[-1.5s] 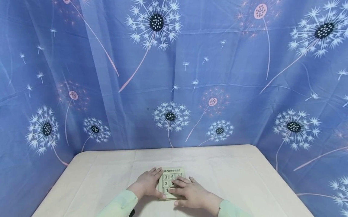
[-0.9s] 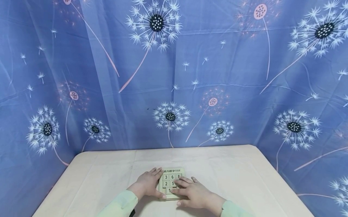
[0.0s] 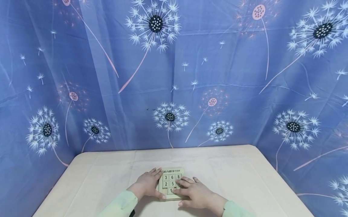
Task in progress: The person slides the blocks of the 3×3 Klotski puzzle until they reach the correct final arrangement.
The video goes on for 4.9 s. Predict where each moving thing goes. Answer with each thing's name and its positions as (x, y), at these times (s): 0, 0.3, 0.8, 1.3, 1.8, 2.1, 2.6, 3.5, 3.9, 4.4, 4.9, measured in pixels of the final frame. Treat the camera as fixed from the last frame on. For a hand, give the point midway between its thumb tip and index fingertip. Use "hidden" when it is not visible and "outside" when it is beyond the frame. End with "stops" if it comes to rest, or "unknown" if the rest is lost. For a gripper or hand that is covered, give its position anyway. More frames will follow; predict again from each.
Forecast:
right hand: (176, 198) (177, 198) (178, 198) (179, 198) (180, 198) (179, 194) (176, 191) unknown

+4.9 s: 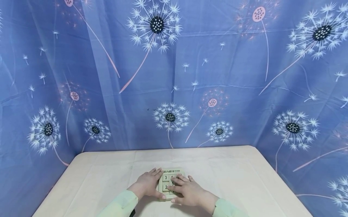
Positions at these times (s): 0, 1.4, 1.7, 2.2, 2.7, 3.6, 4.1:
right hand: (170, 195) (171, 198) (171, 199) (171, 199) (171, 200) (172, 190) (171, 185)

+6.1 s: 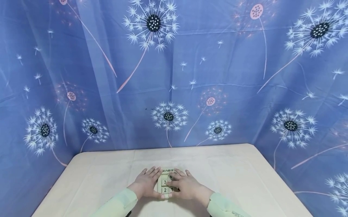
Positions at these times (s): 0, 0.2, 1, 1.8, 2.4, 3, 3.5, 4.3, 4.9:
right hand: (169, 190) (168, 191) (168, 191) (170, 191) (174, 183) (174, 184) (173, 183) (170, 184) (168, 184)

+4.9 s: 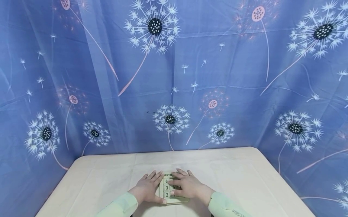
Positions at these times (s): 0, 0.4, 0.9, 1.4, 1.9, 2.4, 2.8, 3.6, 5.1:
right hand: (170, 188) (173, 185) (181, 184) unknown

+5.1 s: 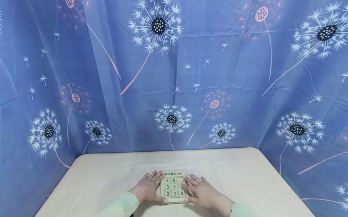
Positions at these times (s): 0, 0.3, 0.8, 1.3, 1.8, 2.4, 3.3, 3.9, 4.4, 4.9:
right hand: (184, 193) (185, 195) (184, 194) (184, 192) (183, 190) (183, 188) (184, 187) (186, 200) stops

